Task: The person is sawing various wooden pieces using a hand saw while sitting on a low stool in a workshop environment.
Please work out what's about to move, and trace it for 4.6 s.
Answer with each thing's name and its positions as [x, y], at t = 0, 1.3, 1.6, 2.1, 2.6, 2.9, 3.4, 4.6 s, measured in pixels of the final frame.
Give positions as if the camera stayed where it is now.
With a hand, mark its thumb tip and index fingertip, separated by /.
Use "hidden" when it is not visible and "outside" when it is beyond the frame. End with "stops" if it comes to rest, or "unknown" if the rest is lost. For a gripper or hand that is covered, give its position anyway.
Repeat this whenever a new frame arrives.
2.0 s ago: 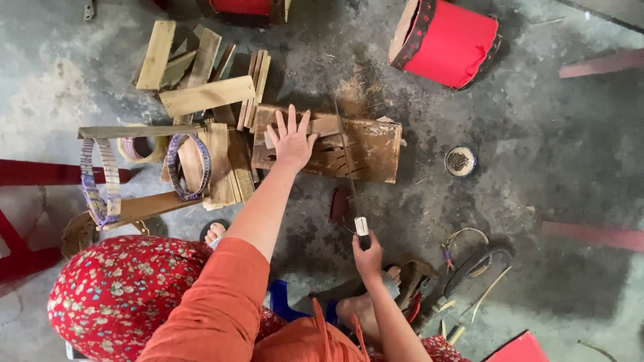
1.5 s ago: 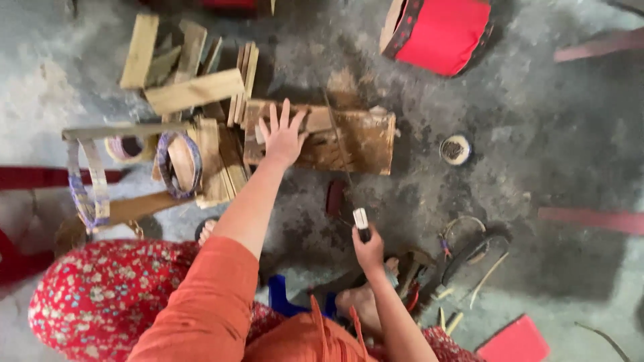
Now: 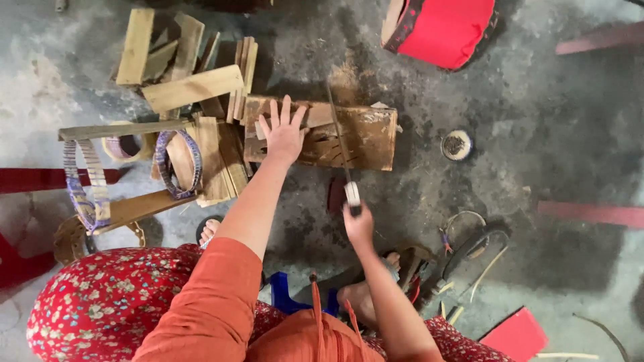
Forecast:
hand saw with black and white handle: [341, 141] [344, 160] [343, 157] [341, 142] [344, 157] [333, 118] [337, 132] [338, 132]
right hand: [344, 206]/[348, 211] [347, 227]/[352, 226] [350, 224]/[354, 222] [348, 207]/[352, 211] [348, 220]/[350, 224] [340, 189]/[346, 192] [343, 200]/[347, 202] [342, 201]/[347, 203]

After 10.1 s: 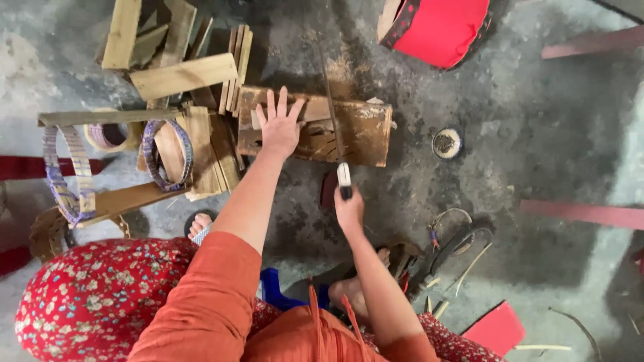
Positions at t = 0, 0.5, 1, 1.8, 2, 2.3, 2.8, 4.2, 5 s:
hand saw with black and white handle: [333, 119] [338, 130] [339, 142] [336, 122] [339, 137] [337, 133] [341, 146] stops
right hand: [336, 191]/[341, 197] [341, 198]/[344, 203] [342, 211]/[344, 214] [338, 192]/[340, 195] [344, 208]/[345, 210] [340, 204]/[344, 205] [344, 212]/[344, 216] stops

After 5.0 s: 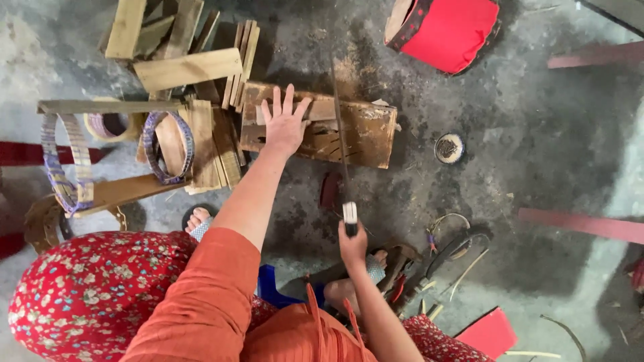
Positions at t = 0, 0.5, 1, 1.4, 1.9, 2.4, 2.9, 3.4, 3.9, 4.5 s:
hand saw with black and white handle: [342, 146] [344, 154] [343, 148] [341, 129] [363, 111] [341, 130] [336, 142] [337, 148] [334, 141] [329, 112]
left hand: [308, 120]/[308, 101] [307, 120]/[309, 101] [307, 121]/[308, 101] [309, 125]/[311, 106] [306, 121]/[305, 100] [296, 92]/[291, 82] [294, 97]/[290, 86] stops
right hand: [342, 218]/[342, 223] [341, 225]/[345, 229] [342, 218]/[346, 220] [342, 204]/[345, 206] [351, 195]/[352, 200] [343, 207]/[346, 207] [342, 211]/[345, 212] [342, 216]/[348, 213] [339, 211]/[345, 212] [333, 183]/[339, 182]

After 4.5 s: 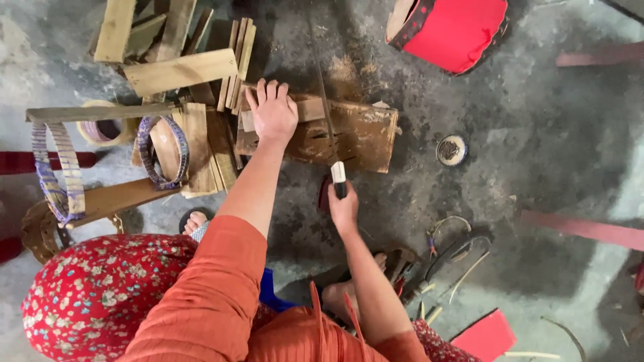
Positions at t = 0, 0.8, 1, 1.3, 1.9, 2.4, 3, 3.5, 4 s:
hand saw with black and white handle: [327, 116] [330, 134] [331, 131] [331, 148] [336, 158] [333, 152] [334, 146] [329, 134] [329, 124]
right hand: [330, 189]/[336, 187] [335, 210]/[337, 213] [331, 201]/[335, 205] [339, 215]/[342, 218] [342, 233]/[344, 233] [339, 225]/[346, 222] [336, 221]/[339, 225] [333, 211]/[340, 209] [332, 198]/[339, 198]

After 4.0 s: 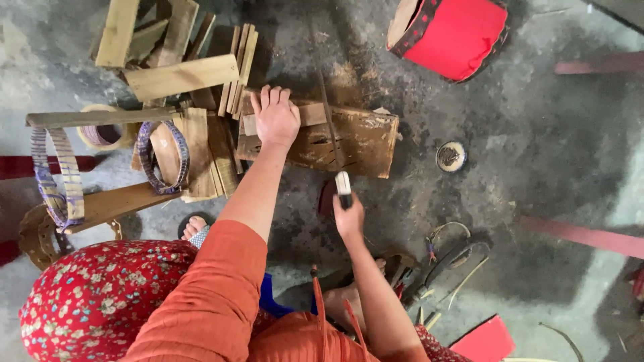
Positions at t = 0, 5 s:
hand saw with black and white handle: [330, 124] [320, 159]
thin brown wooden slat: [287, 119] [289, 147]
right hand: [333, 197]/[339, 198] [316, 248]/[332, 241]

